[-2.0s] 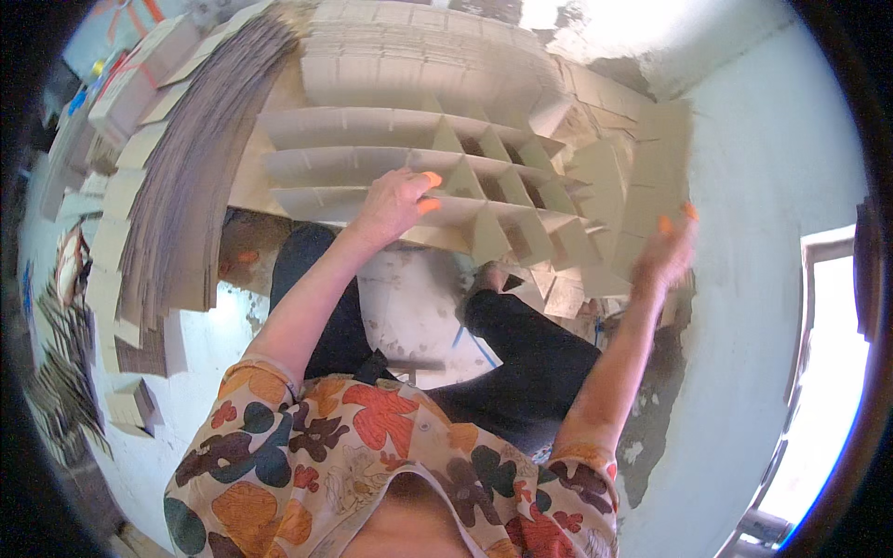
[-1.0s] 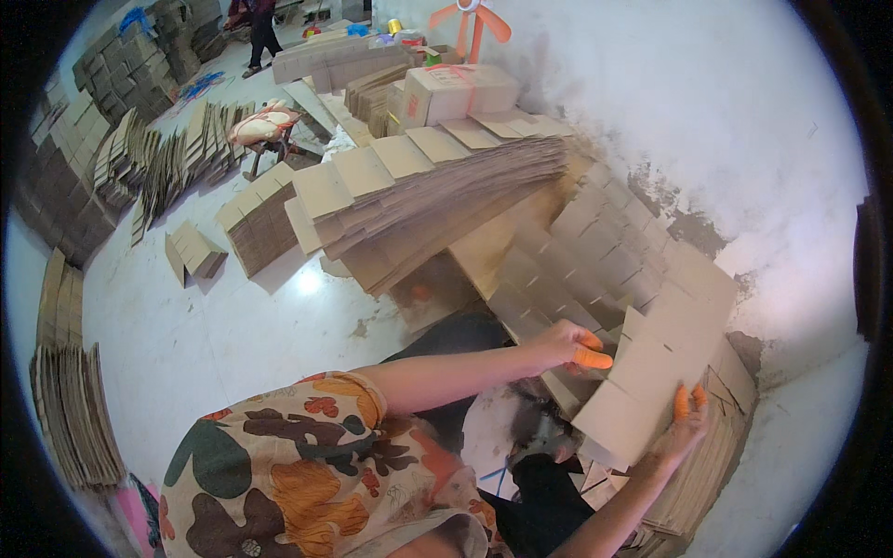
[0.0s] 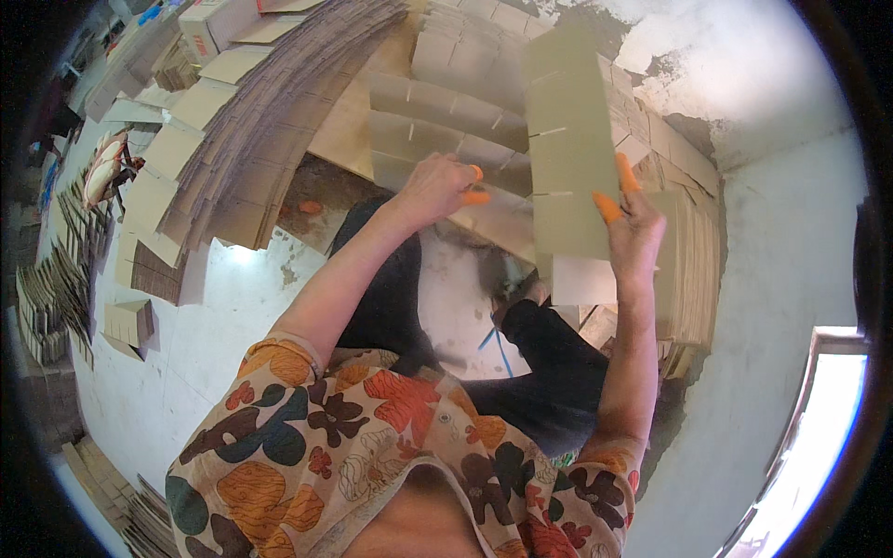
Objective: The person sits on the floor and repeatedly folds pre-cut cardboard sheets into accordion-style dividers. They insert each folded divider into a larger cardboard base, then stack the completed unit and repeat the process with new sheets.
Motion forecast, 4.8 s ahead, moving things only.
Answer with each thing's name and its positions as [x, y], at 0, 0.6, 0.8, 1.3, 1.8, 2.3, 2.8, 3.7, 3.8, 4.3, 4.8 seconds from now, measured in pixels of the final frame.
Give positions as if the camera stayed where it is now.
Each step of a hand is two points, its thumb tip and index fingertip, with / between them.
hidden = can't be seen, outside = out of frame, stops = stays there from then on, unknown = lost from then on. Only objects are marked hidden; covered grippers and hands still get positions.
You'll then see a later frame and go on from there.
cardboard divider grid: [488, 146] [487, 149] [486, 146] [479, 148] [502, 167] [511, 177] [507, 180] [506, 179] [508, 179] [454, 151] [514, 166]
short slotted cardboard strip: [569, 146] [547, 152] [540, 148] [524, 163] [509, 175] [517, 187] stops
short slotted cardboard strip: [580, 282] [580, 282] [580, 282] [580, 282] [580, 282] [579, 216] [628, 221] [590, 209] [610, 172] [499, 146] [475, 150]
left hand: [482, 198]/[475, 179] [475, 193]/[471, 184] [478, 193]/[474, 185] [478, 192]/[476, 188] [478, 194]/[476, 185] [478, 203]/[477, 186] [461, 197]/[458, 171] [446, 190]/[444, 171] [441, 186]/[439, 168] [436, 184]/[434, 174] [438, 179]/[436, 173]
right hand: [603, 201]/[620, 160] [578, 189]/[588, 153] [570, 189]/[577, 160] [545, 198]/[545, 187] [527, 214]/[527, 204] [599, 261]/[631, 242] [667, 268]/[660, 260] [554, 283]/[569, 236] [606, 268]/[617, 225] [541, 226]/[535, 209] [500, 209]/[499, 202]

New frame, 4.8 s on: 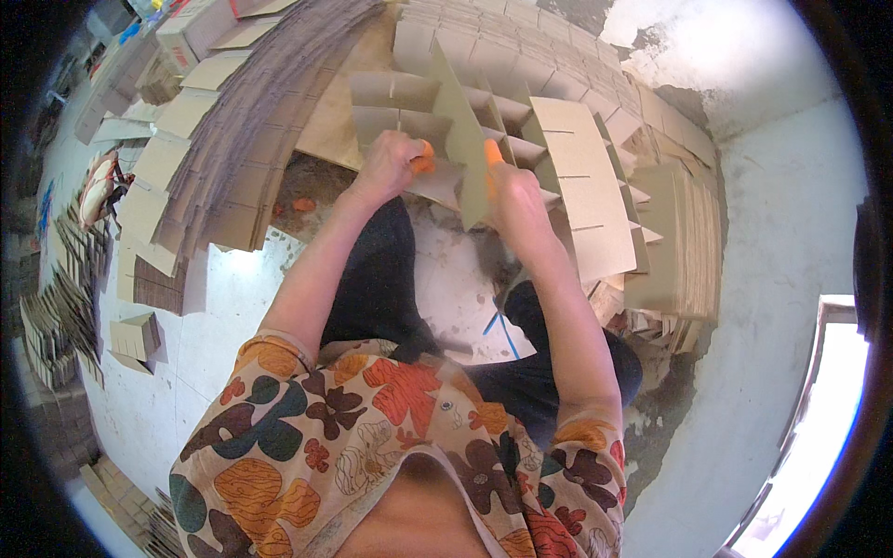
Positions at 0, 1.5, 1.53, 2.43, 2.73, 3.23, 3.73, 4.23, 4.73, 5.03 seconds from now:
cardboard divider grid: [502, 146] [492, 158] [488, 157] [541, 138] [529, 144] [504, 145] [498, 144] [489, 141] [512, 145] [506, 128]
short slotted cardboard strip: [583, 186] [623, 159] [620, 153] [449, 105] [432, 104] [413, 112] [407, 112] [409, 127] hidden hidden
short slotted cardboard strip: hidden [590, 169] [590, 169] [590, 169] [590, 169] [590, 169] [590, 169] [590, 169] [610, 161] [626, 168]
left hand: [427, 166]/[425, 160] [419, 153]/[406, 124] [416, 153]/[403, 125] [395, 161]/[394, 151] [396, 162]/[395, 151] [399, 161]/[401, 148] [400, 155]/[400, 147] [401, 159]/[400, 151] [439, 144]/[473, 88] [453, 110]/[482, 68]
right hand: [491, 190]/[489, 183] [659, 216]/[658, 218] [658, 211]/[657, 213] [489, 147]/[504, 112] [471, 141]/[478, 94] [437, 151]/[443, 138] [435, 157]/[434, 132] [424, 184]/[433, 147] [601, 197]/[636, 181] [635, 203]/[651, 191]

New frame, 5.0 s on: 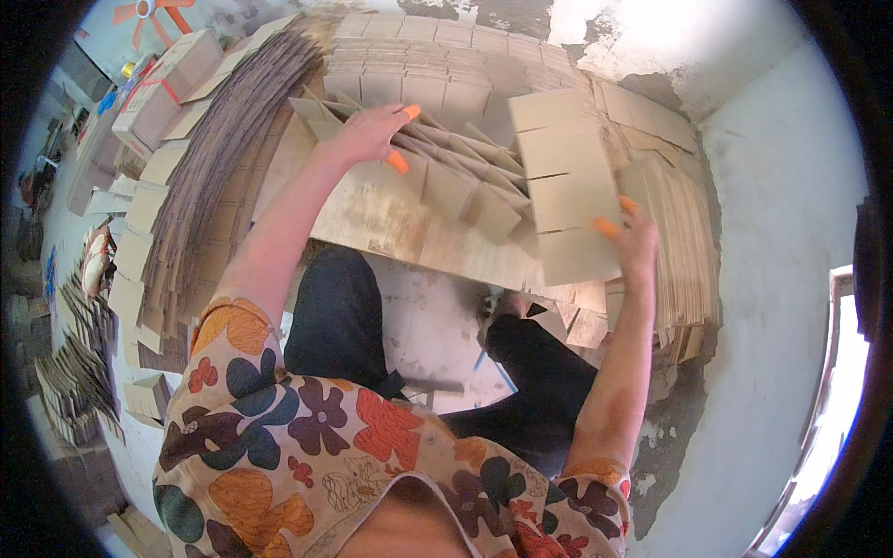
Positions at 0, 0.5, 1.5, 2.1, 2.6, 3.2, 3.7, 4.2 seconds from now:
cardboard divider grid: [446, 165] [454, 175] [463, 96] hidden hidden hidden hidden hidden
short slotted cardboard strip: [569, 188] [696, 180] [624, 130] [613, 99] [615, 106] [607, 111] stops
long slotted cardboard strip: hidden hidden hidden [449, 108] [447, 117] [459, 138] [491, 167] [507, 182]
left hand: [389, 158]/[411, 106] [389, 153]/[392, 139] [442, 112]/[432, 92] [536, 116]/[544, 97] [539, 116]/[540, 115] [545, 139]/[548, 137] [568, 153]/[559, 137] [535, 108]/[537, 101]
right hand: [598, 218]/[617, 200] [694, 236]/[690, 221] [644, 188]/[665, 171] [621, 150]/[643, 132] [621, 150]/[647, 131] [611, 159]/[633, 133] [591, 179]/[614, 151] [595, 190]/[621, 149]

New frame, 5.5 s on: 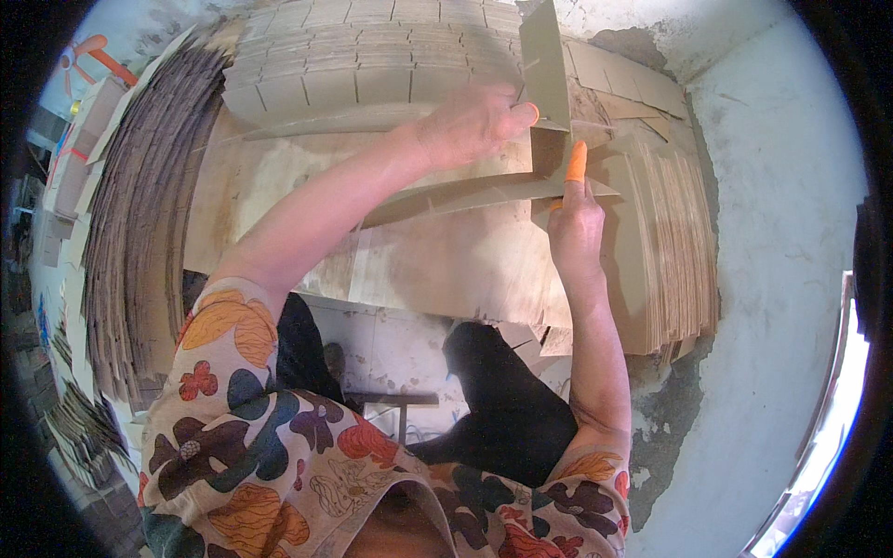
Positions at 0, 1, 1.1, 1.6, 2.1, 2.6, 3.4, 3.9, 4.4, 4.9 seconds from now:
short slotted cardboard strip: [550, 112] [553, 121] [558, 118] [552, 128] [560, 151] [543, 172] [517, 218] [521, 220] [530, 239] [530, 239]
long slotted cardboard strip: [440, 198] [446, 228] [445, 226] [442, 237] [431, 302] [424, 316] [396, 305] [389, 300] [403, 286] [388, 272]
long slotted cardboard strip: [384, 126] [446, 168] [445, 166] [443, 176] [425, 234] [417, 247] [398, 248] [383, 242] [386, 219] [386, 219]
long slotted cardboard strip: [377, 91] [361, 93] [360, 91] [366, 105] [357, 136] [359, 136] [356, 153] [369, 165] [361, 163] [361, 163]
short slotted cardboard strip: hidden hidden hidden hidden hidden hidden hidden [615, 251] [619, 258] [676, 247]
left hand: [514, 124]/[513, 119] [477, 74]/[486, 64] [479, 75]/[486, 64] [492, 83]/[492, 75] [493, 100]/[490, 86] [475, 113]/[475, 101] [471, 158]/[467, 139] [314, 235]/[308, 215] [320, 267]/[318, 235] [350, 277]/[347, 249]
right hand: [553, 200]/[580, 149] [559, 237]/[583, 176] [558, 235]/[584, 176] [559, 241]/[586, 176] [578, 282]/[592, 208] [571, 294]/[576, 222] [549, 285]/[541, 250] [553, 278]/[550, 244] [633, 284]/[662, 266] [667, 275]/[687, 272]

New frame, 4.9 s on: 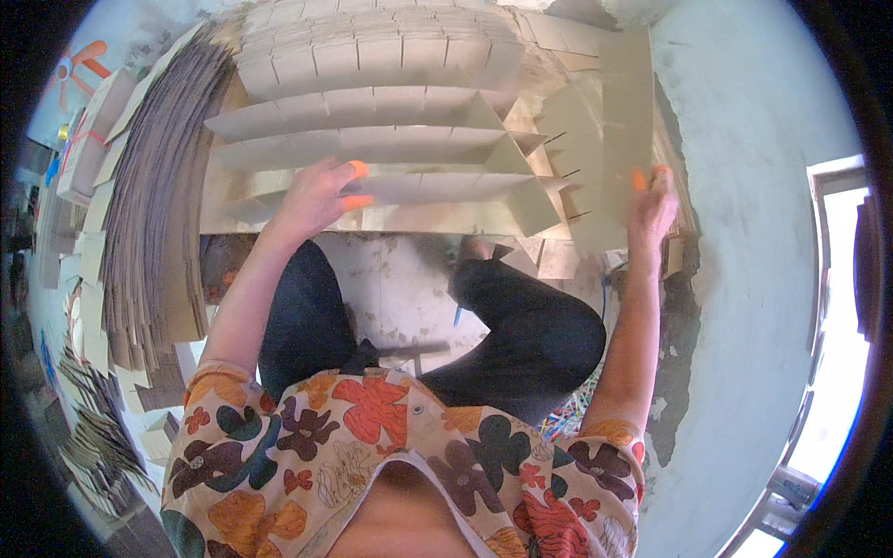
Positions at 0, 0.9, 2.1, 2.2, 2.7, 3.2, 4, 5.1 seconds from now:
long slotted cardboard strip: [398, 188] [352, 198] [313, 205] [313, 205] [313, 205] [313, 205] [310, 188] [342, 196]
short slotted cardboard strip: [625, 133] [479, 121] [449, 153] [464, 151] stops
short slotted cardboard strip: [569, 146] [569, 146] [569, 146] [569, 146] [564, 162] [612, 166] [669, 113] [486, 117]
left hand: [365, 199]/[361, 176] [413, 186]/[403, 178] unknown
right hand: [633, 174]/[650, 171] [516, 142]/[524, 92] [490, 183]/[498, 167] [500, 186]/[505, 172] [589, 158]/[617, 130] [617, 195]/[639, 174] [676, 156]/[688, 146] [544, 142]/[556, 99]

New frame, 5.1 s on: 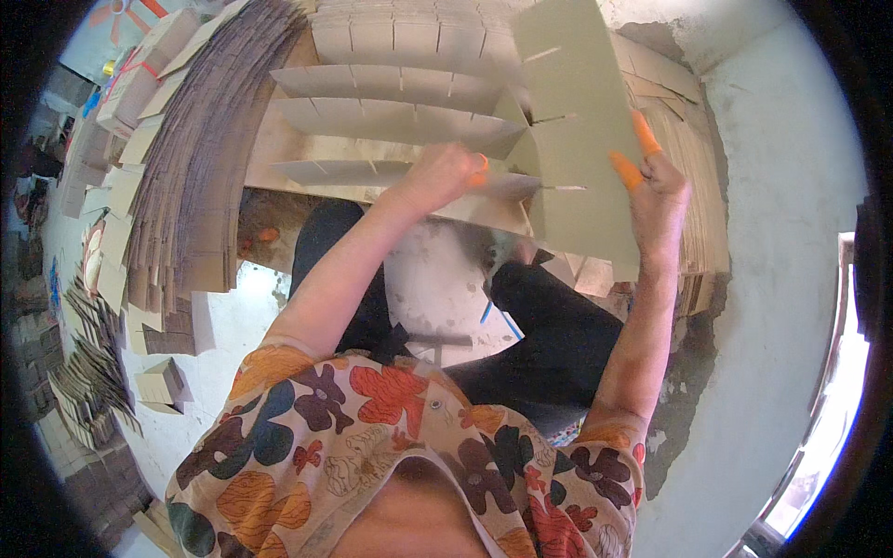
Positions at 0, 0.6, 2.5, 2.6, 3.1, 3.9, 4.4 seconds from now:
long slotted cardboard strip: [405, 173] [446, 172] [463, 169] [463, 169] [434, 169] [421, 165] [433, 167]
short slotted cardboard strip: [579, 126] [518, 115] [484, 141] stops
short slotted cardboard strip: hidden [643, 177] [645, 193] [649, 193] [500, 102] [435, 116] [433, 136]
left hand: [476, 182]/[475, 169] [439, 167]/[435, 160] [446, 170]/[449, 120] [435, 166]/[436, 119] [400, 161]/[402, 154] [403, 154]/[400, 152] [408, 161]/[409, 142]
right hand: [617, 160]/[634, 122] [546, 125]/[555, 88] [666, 227]/[687, 218] [669, 226]/[690, 219] [542, 124]/[554, 78] [459, 115]/[450, 94] [588, 129]/[591, 119]

